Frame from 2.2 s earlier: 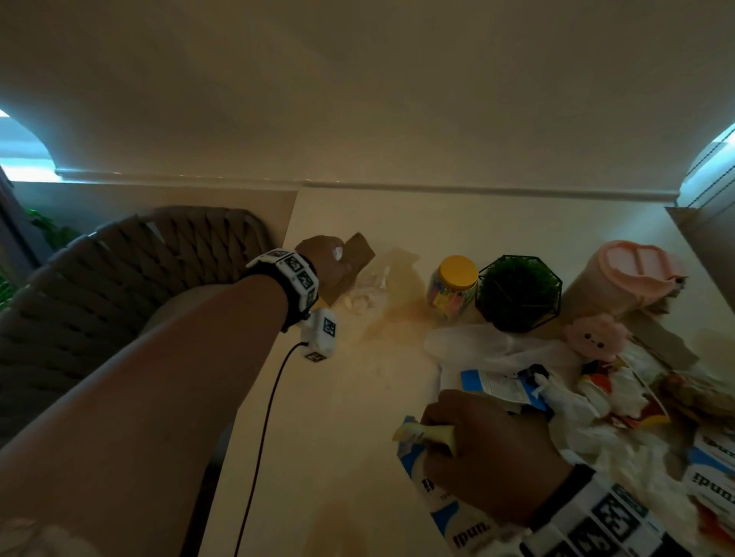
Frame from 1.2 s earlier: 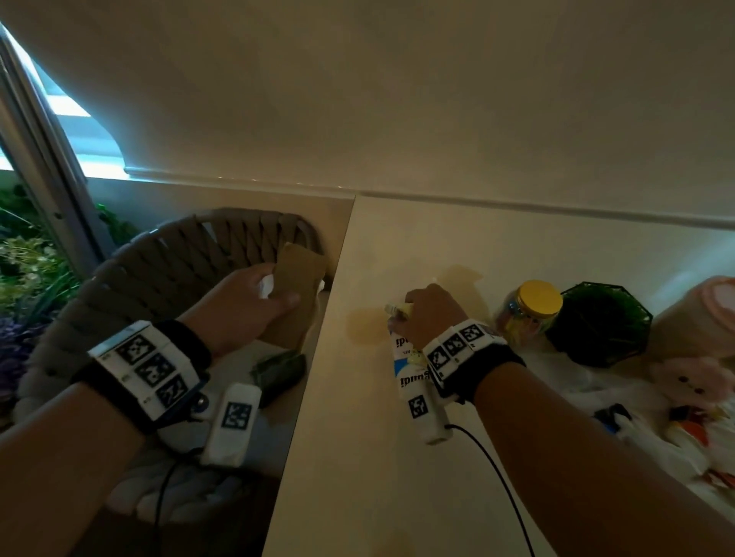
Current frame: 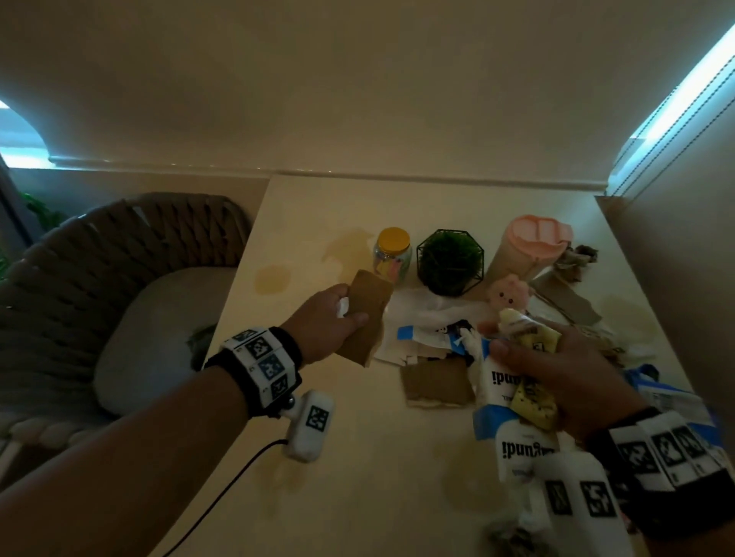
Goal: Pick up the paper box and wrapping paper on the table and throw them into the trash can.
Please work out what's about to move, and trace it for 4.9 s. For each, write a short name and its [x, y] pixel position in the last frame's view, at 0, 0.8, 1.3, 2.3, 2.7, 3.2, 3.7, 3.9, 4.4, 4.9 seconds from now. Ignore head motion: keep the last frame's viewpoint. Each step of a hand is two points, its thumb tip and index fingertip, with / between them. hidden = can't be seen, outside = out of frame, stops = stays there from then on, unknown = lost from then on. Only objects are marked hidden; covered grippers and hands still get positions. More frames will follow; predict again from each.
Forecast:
brown cardboard rectangle: [365, 316] [412, 320] [414, 319] [398, 316] [216, 374] outside outside outside hidden hidden
flattened Lagundi box: [509, 416] [568, 368] [574, 371] [572, 398] [284, 468] outside outside outside outside outside
yellow snack wrapper: [534, 370] [548, 363] [533, 367] [524, 362] [400, 329] outside [104, 544] [142, 533] [190, 520] [187, 531]
thin white wrapping sheet: [431, 310] [431, 310] [457, 311] [451, 296] [317, 297] outside outside outside outside outside
left hand: [367, 310]/[344, 281] [415, 321]/[408, 296] [415, 321]/[401, 301] [408, 312]/[407, 297] [226, 371]/[232, 337] outside outside outside outside outside
right hand: [504, 364]/[481, 327] [517, 341]/[508, 329] [510, 351]/[504, 336] [499, 348]/[499, 340] [361, 326]/[367, 318] outside outside [109, 550]/[124, 546] [162, 543]/[169, 528] [150, 553]/[160, 536]

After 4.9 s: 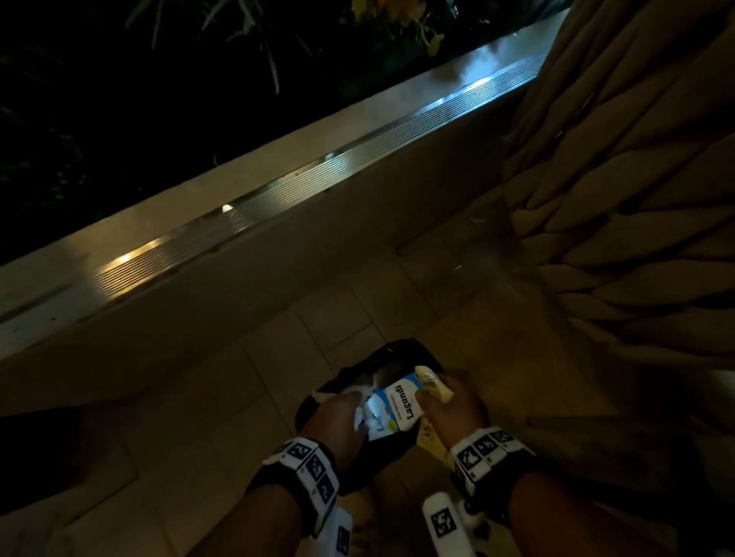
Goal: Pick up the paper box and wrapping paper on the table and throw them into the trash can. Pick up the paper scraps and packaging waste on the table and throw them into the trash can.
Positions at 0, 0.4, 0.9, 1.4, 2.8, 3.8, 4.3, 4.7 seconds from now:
flattened Lagundi box: [394, 407] [402, 390] [402, 390] [402, 390] hidden hidden hidden hidden
yellow snack wrapper: [433, 396] [434, 394] [385, 400] [375, 394] [375, 394] hidden hidden hidden
clear plastic wrapper: hidden hidden [414, 437] [390, 436] hidden hidden hidden hidden
left hand: [365, 417]/[362, 393] [368, 421]/[360, 404] [368, 422]/[367, 392] [354, 404]/[349, 381] unknown
right hand: [416, 393]/[425, 380] [421, 384]/[431, 383] [401, 387]/[413, 380] [422, 395]/[428, 375] unknown

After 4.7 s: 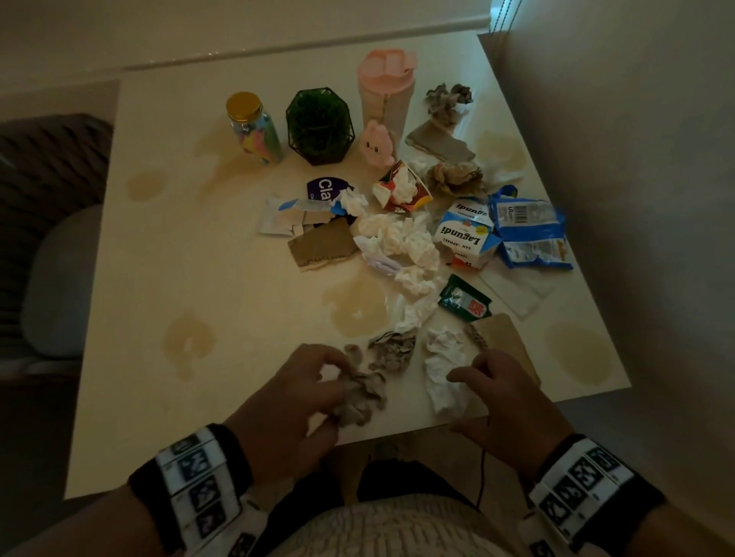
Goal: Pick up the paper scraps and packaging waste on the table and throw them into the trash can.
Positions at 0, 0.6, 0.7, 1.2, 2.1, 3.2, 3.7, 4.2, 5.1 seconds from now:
crumpled brown paper scrap: [361, 394] [320, 354] [318, 352] hidden hidden hidden hidden hidden hidden
crumpled corrugated paper wad: [392, 350] [392, 350] [392, 350] [395, 347] [401, 363] hidden [423, 331] [388, 329] [308, 341]
large white tissue: [446, 368] [450, 358] [452, 355] [516, 359] [533, 350] [506, 362] [508, 345] [505, 348] [513, 303]
torn cardboard strip: [503, 343] [503, 343] [503, 343] [488, 325] [494, 316] [516, 317] [506, 322] [510, 317] [503, 279]
twisted white tissue scrap: [410, 312] [410, 312] [410, 312] [410, 312] [410, 312] [427, 301] [434, 313] [414, 329] [336, 330]
left hand: [335, 421]/[346, 414] [305, 356]/[339, 343] [311, 356]/[341, 351] [393, 357]/[368, 352] [393, 368]/[408, 334] [444, 323]/[413, 301] [431, 337]/[419, 333] [400, 343]/[409, 326] [325, 346]/[324, 341]
right hand: [452, 439]/[449, 386] [463, 389]/[464, 380] [472, 367]/[467, 358] [524, 308]/[511, 319] [503, 312]/[510, 323] [490, 371]/[494, 355] [485, 352]/[510, 330] [490, 347]/[507, 334] [492, 324]/[488, 281]

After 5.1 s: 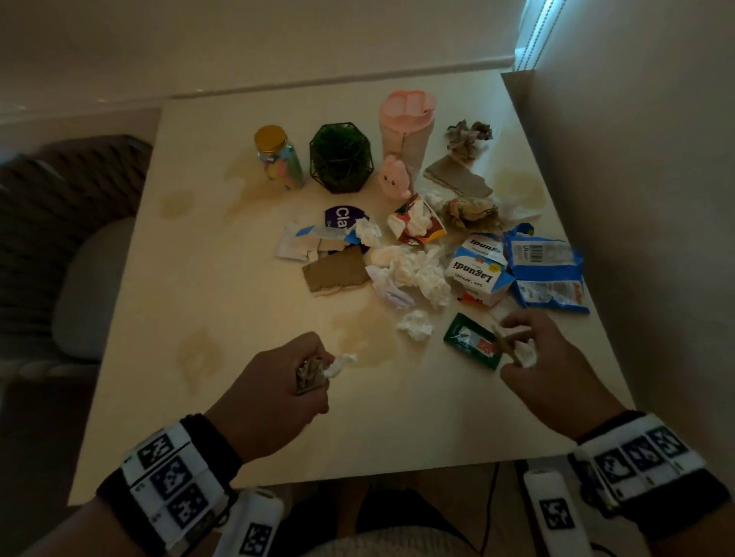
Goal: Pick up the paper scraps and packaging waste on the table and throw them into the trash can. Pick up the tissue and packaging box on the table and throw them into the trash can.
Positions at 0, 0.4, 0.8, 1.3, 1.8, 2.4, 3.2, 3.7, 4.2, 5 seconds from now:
crumpled corrugated paper wad: [310, 374] [179, 420] [125, 439] [52, 465] outside hidden hidden hidden hidden hidden
large white tissue: [523, 350] [411, 340] [437, 324] [342, 285] [28, 424] [95, 480] [166, 472] [167, 472] [167, 472] hidden
torn cardboard strip: [505, 339] [397, 347] [421, 322] [343, 322] outside [70, 485] [156, 459] hidden hidden hidden
twisted white tissue scrap: [339, 365] [219, 406] [172, 422] [98, 440] outside [55, 521] hidden hidden hidden hidden
small crumpled white tissue: [415, 325] [382, 325] hidden hidden hidden hidden hidden hidden hidden hidden
left hand: [327, 381]/[326, 376] [203, 426]/[199, 419] [156, 443]/[153, 428] [105, 451]/[91, 459] outside [44, 528]/[57, 528] [164, 495]/[165, 479] outside outside [387, 321]/[390, 316]
right hand: [500, 371]/[497, 326] [400, 368]/[387, 331] [420, 341]/[421, 315] [313, 288]/[305, 277] outside [72, 499]/[72, 474] [157, 501]/[161, 483] [72, 504]/[70, 497] outside [495, 364]/[482, 345]

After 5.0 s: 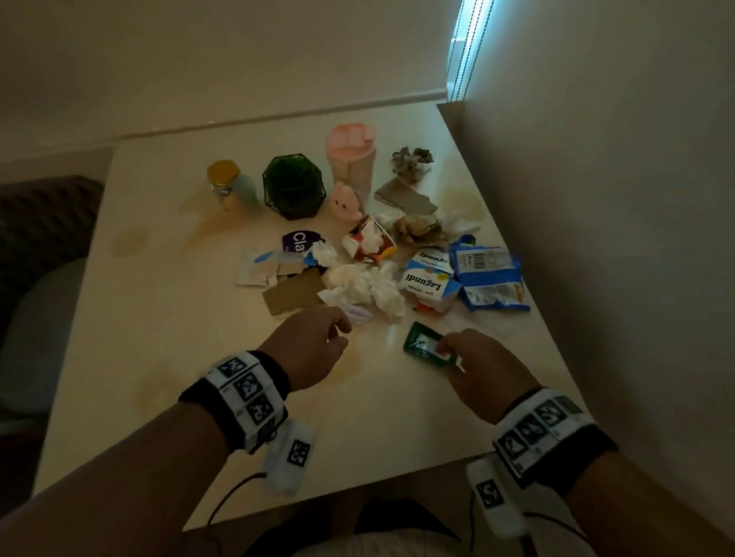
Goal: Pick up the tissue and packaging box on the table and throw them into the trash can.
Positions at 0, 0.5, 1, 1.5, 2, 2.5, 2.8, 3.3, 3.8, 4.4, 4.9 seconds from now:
green sachet: [427, 345] [418, 345] [455, 344] [515, 303] [481, 291] [451, 280] [389, 294] [435, 281] [383, 269] [451, 265] hidden
white and lilac tissue wad: [348, 289] [362, 285] [368, 278] [367, 268] [346, 267] [352, 280] [350, 271] [310, 248] [338, 253] [366, 267] [321, 258]
crumpled white tissue wad: [385, 292] [385, 292] [385, 292] [385, 292] [385, 292] [385, 292] [375, 287] [385, 277] [367, 274] [409, 284] [388, 297]
crushed red paper cup: [369, 240] [369, 240] [369, 240] [369, 240] [369, 240] [369, 240] [369, 240] [369, 240] [369, 240] [387, 248] [380, 259]
crushed Lagundi carton: [431, 279] [431, 279] [431, 279] [431, 279] [431, 279] [428, 271] [430, 255] stops
left hand: [346, 335]/[349, 330] [353, 319]/[360, 294] [368, 301]/[360, 298] [361, 279]/[360, 271] [333, 259]/[348, 236] [345, 306]/[353, 279] [341, 283]/[350, 261] [303, 249]/[304, 258] [330, 260]/[349, 254] [357, 284]/[366, 271] [308, 270]/[321, 257]
right hand: [449, 364]/[437, 348] [425, 349]/[426, 330] [459, 356]/[463, 355] [498, 309]/[501, 303] [469, 305]/[475, 281] [442, 288]/[438, 265] [380, 306]/[382, 274] [409, 288]/[410, 285] [373, 275]/[378, 260] [419, 273]/[436, 275] [400, 306]/[388, 297]

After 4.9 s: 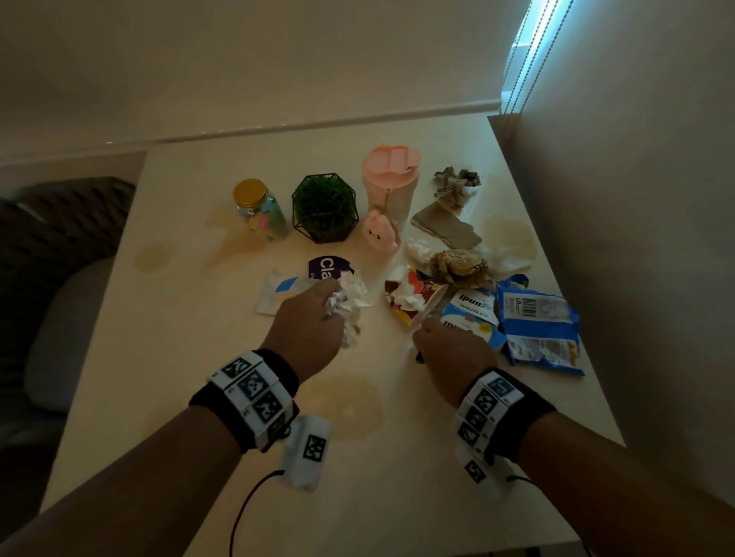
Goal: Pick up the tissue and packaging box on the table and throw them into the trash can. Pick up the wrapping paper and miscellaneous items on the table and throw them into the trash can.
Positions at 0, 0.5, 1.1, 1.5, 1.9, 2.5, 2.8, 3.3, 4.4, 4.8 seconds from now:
green sachet: hidden hidden hidden [17, 547] [97, 544] [143, 510] [140, 504] [140, 504] hidden hidden
white and lilac tissue wad: [347, 304] [265, 334] outside outside outside outside outside outside hidden hidden
crumpled white tissue wad: [418, 340] [435, 329] [75, 428] outside [82, 549] [135, 532] [135, 532] [135, 532] hidden hidden
torn brown cardboard piece: [317, 328] [317, 328] [317, 328] hidden hidden hidden hidden hidden [337, 327] [313, 324]
left hand: [332, 315]/[348, 301] [261, 337]/[267, 341] outside outside outside outside outside outside [353, 332]/[330, 319] [326, 321]/[306, 321]
right hand: [431, 357]/[419, 345] [443, 318]/[435, 320] [13, 418]/[18, 432] outside outside/[66, 550] [139, 520]/[130, 512] [125, 536]/[132, 526] outside [378, 324]/[376, 310] [341, 295]/[344, 279]

